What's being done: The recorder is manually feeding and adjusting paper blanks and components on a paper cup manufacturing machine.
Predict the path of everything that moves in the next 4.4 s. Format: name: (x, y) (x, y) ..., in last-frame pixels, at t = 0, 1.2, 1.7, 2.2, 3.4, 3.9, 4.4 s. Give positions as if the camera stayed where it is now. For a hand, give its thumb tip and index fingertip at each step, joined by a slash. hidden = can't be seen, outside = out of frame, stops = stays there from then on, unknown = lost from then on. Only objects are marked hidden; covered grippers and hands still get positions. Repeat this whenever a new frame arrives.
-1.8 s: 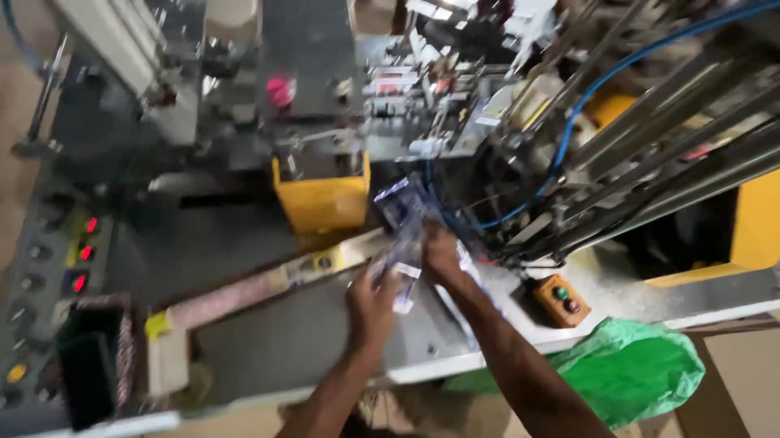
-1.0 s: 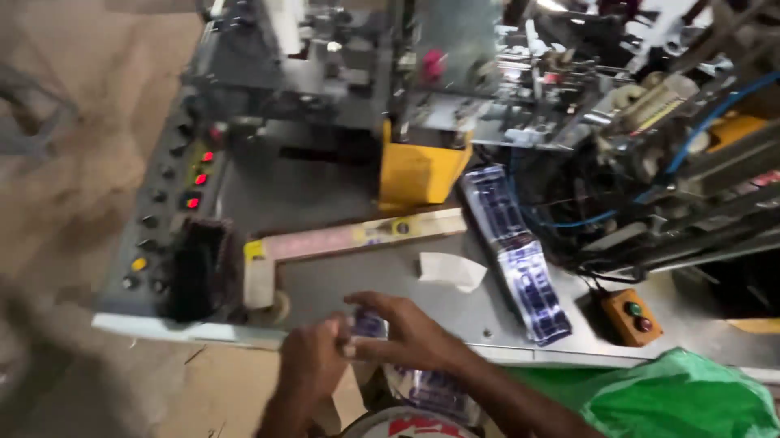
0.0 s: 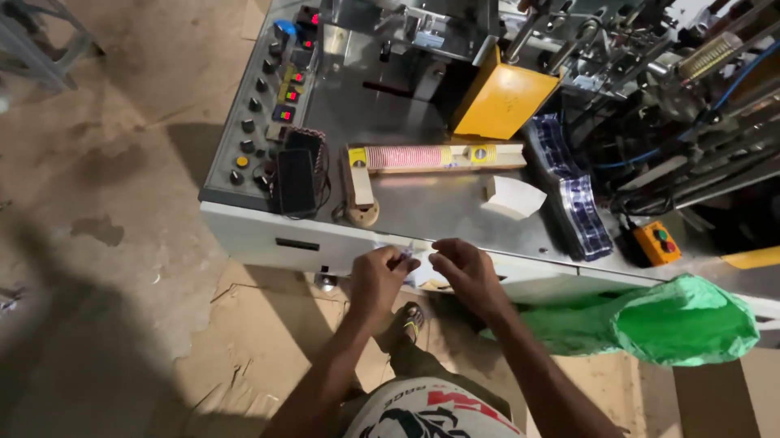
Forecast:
clear printed plastic sleeve: (414, 268) (366, 239) (391, 176) (434, 192) hidden hidden (346, 218)
long pink striped paper cup stack: (405, 157) (401, 155) (445, 162) (494, 242) hidden hidden (256, 177)
left hand: (419, 263)/(404, 265) (357, 176)/(342, 169) (380, 144)/(399, 117) (451, 168)/(453, 127) unknown
right hand: (434, 258)/(435, 248) (431, 167)/(439, 145) (489, 222)/(473, 216) (506, 177)/(485, 186) unknown

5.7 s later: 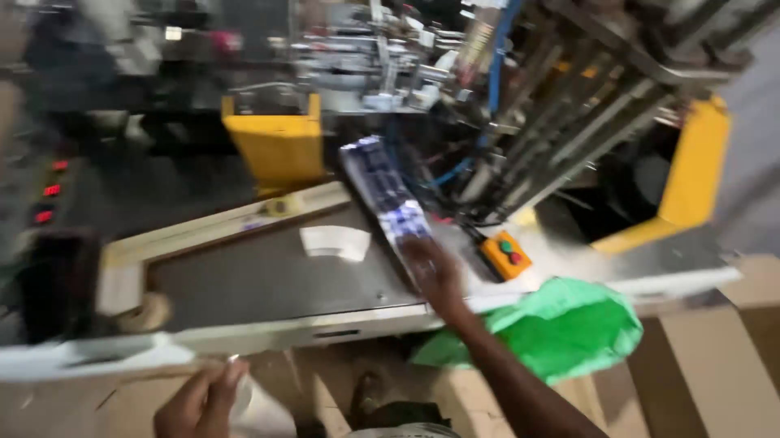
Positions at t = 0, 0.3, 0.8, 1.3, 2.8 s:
clear printed plastic sleeve: (253, 402) (320, 395) (313, 373) (172, 393) hidden
long pink striped paper cup stack: (262, 411) (326, 394) (313, 375) hidden hidden
left hand: (233, 376)/(239, 369) (291, 373)/(297, 372) (307, 368)/(304, 364) (178, 389)/(170, 394) (13, 333)/outside
right hand: (416, 271)/(413, 250) (528, 283)/(542, 260) (376, 330)/(368, 308) (175, 395)/(167, 382) (202, 331)/(206, 330)

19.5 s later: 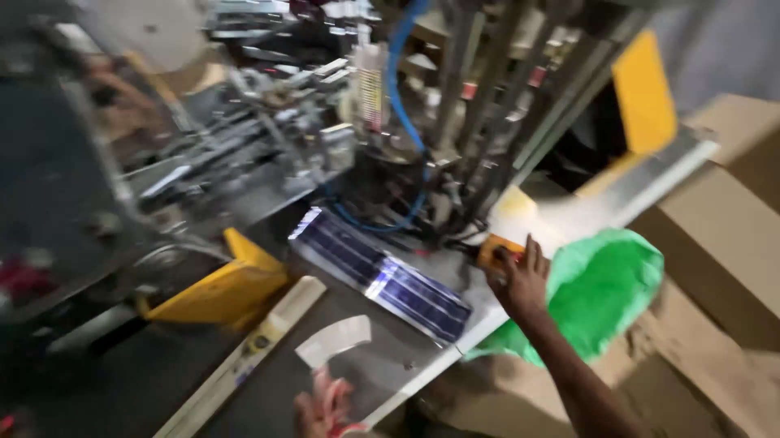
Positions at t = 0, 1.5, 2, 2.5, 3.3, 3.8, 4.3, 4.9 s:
short yellow paper cup stack: (258, 343) (258, 343) (252, 345) outside stops
striped paper cup stack: (370, 88) (370, 88) (370, 88) (370, 88) (370, 88) (370, 88) (370, 88) (264, 139)
left hand: (337, 405)/(352, 393) outside/(367, 415) outside outside outside outside/(347, 422) outside outside
right hand: (486, 272)/(495, 245) (495, 265)/(502, 256) (247, 364)/(255, 330) outside/(232, 407) (295, 399)/(300, 359) (314, 302)/(328, 283) (381, 104)/(420, 101) (350, 39)/(393, 24)

